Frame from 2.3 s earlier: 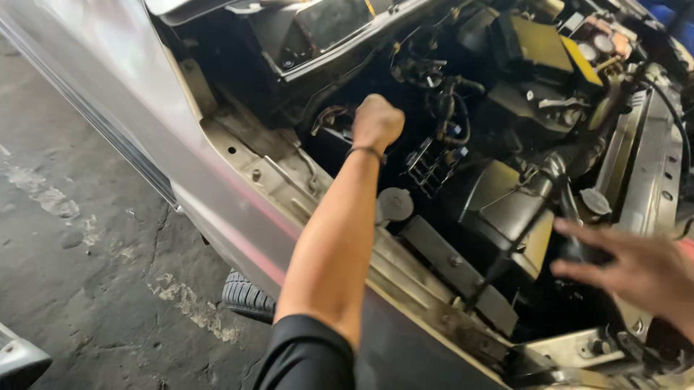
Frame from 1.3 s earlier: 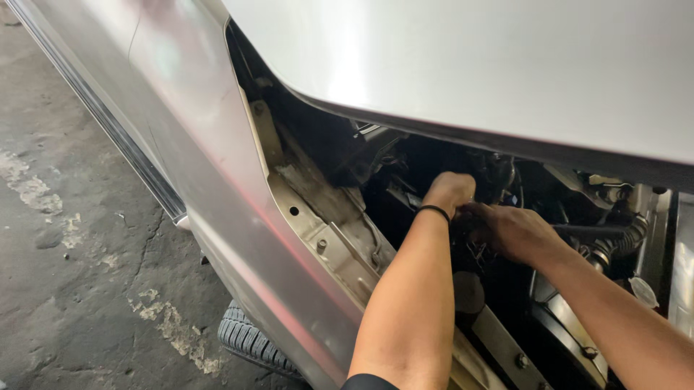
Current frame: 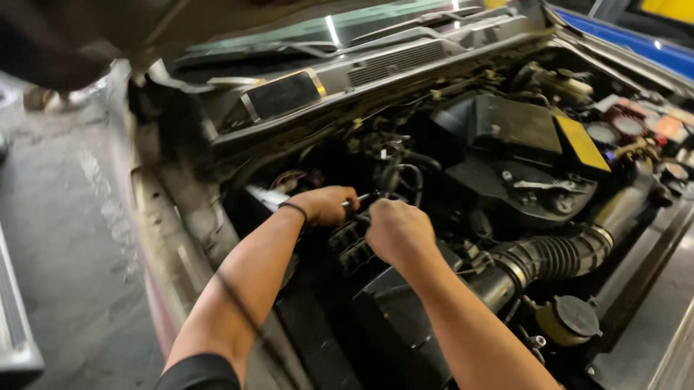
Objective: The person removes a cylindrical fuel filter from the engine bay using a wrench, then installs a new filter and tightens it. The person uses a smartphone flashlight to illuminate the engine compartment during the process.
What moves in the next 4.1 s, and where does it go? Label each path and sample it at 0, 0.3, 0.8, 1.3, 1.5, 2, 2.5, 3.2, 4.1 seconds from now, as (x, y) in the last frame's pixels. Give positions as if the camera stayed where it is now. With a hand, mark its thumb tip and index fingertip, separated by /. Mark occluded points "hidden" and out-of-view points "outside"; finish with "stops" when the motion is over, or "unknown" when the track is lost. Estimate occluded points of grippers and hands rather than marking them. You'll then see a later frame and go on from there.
ratchet wrench with dark handle: (349, 204) (322, 195) (329, 200) (328, 196) (331, 194) (335, 194) (338, 179) (365, 184) (322, 165)
steel socket extension bar: (367, 196) (342, 190) (349, 178) (347, 171) (347, 169) (350, 172) (357, 177) hidden (368, 192)
left hand: (337, 218)/(352, 212) (321, 227)/(328, 219) (324, 229)/(327, 218) (327, 226)/(327, 214) (327, 226)/(329, 215) (330, 231)/(332, 217) (343, 213)/(341, 201) (349, 201)/(349, 193) (352, 194)/(351, 196)
right hand: (371, 228)/(372, 224) (381, 147)/(381, 165) (387, 173)/(423, 125) (375, 187)/(371, 172) (365, 186)/(372, 159) (398, 177)/(392, 150) (400, 179)/(398, 147) (400, 181)/(397, 151) (400, 187)/(396, 156)

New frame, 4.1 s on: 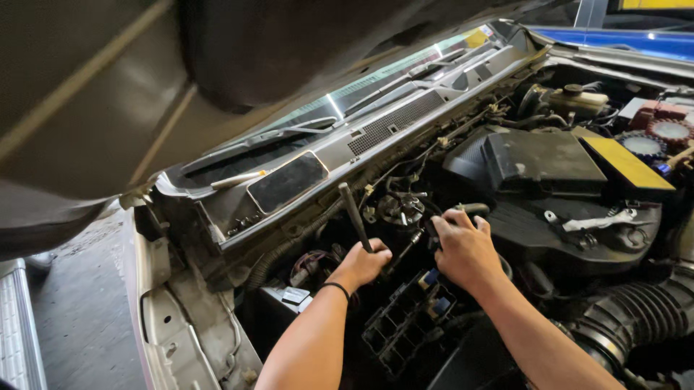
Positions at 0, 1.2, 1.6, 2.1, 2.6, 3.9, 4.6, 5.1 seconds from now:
ratchet wrench with dark handle: (357, 222) (350, 219) (347, 211) (349, 212) (372, 230) (371, 240) (407, 267) (402, 257)
left hand: (386, 255)/(385, 255) (393, 265)/(381, 265) (378, 263)/(367, 273) (375, 263)/(366, 273) (387, 274)/(372, 259) (382, 263)/(384, 257) (388, 262)/(389, 255) (384, 261)/(383, 261)
right hand: (440, 252)/(435, 219) (340, 234)/(350, 213) (338, 219)/(346, 214) (338, 219)/(348, 215) (363, 242)/(369, 238) (494, 239)/(496, 236) (492, 245)/(491, 246) (493, 244)/(491, 245)

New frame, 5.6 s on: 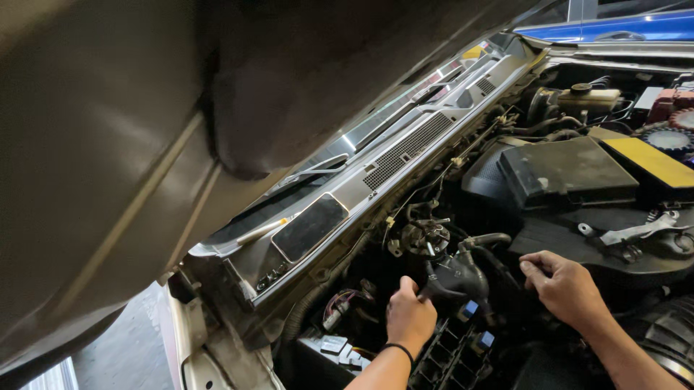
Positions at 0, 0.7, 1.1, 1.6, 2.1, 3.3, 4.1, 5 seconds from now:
ratchet wrench with dark handle: (432, 289) (398, 257) (437, 284) (380, 258) (399, 258) (390, 255) (420, 254) (443, 271)
left hand: (421, 298)/(416, 290) (417, 296)/(422, 304) (426, 303)/(420, 300) (416, 292)/(417, 304) (424, 286)/(423, 301) (423, 281)/(424, 300) (429, 292)/(430, 284) (432, 299)/(436, 295)
right hand: (523, 266)/(521, 264) (393, 257)/(395, 246) (460, 250)/(450, 256) (534, 256)/(533, 270) (532, 255)/(531, 265) (535, 253)/(535, 274) (538, 250)/(534, 264) (538, 247)/(528, 259)

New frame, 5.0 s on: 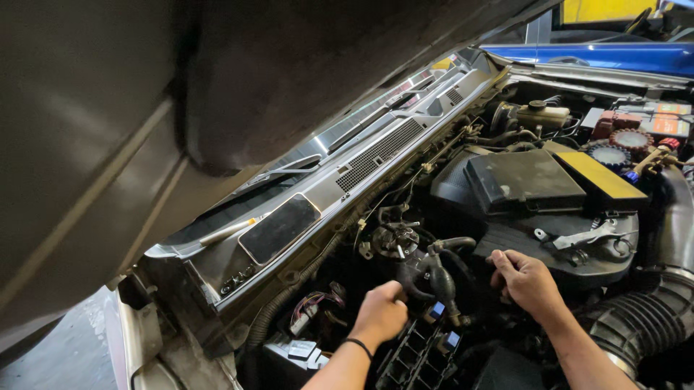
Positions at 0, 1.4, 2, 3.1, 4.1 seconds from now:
ratchet wrench with dark handle: (409, 275) (427, 290) (364, 254) (363, 256) (350, 259)
left hand: (398, 302)/(401, 299) (394, 306)/(402, 305) (387, 273)/(387, 283) (385, 269)/(384, 279) (379, 298)/(364, 295)
right hand: (496, 253)/(487, 264) (492, 258)/(486, 268) (406, 283)/(400, 294) (382, 289)/(378, 290) (383, 293)/(376, 291)

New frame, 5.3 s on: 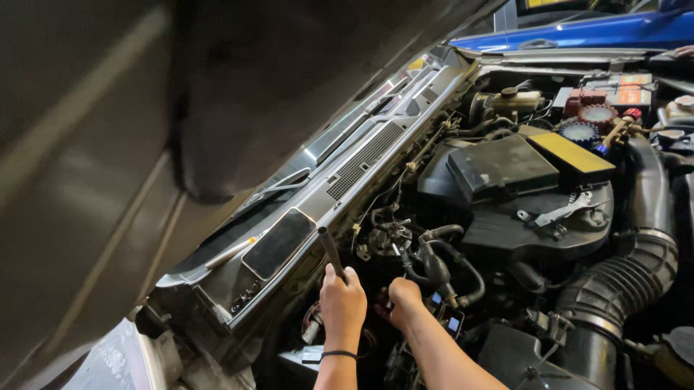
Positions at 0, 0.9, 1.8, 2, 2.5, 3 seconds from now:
ratchet wrench with dark handle: (333, 257) (340, 245) (368, 184) (368, 161) (374, 153) (366, 166)
left hand: (348, 267)/(341, 267) (348, 269)/(347, 272) (359, 214)/(352, 207) (351, 176)/(352, 174) (361, 166)/(364, 162) (386, 203)/(384, 203)

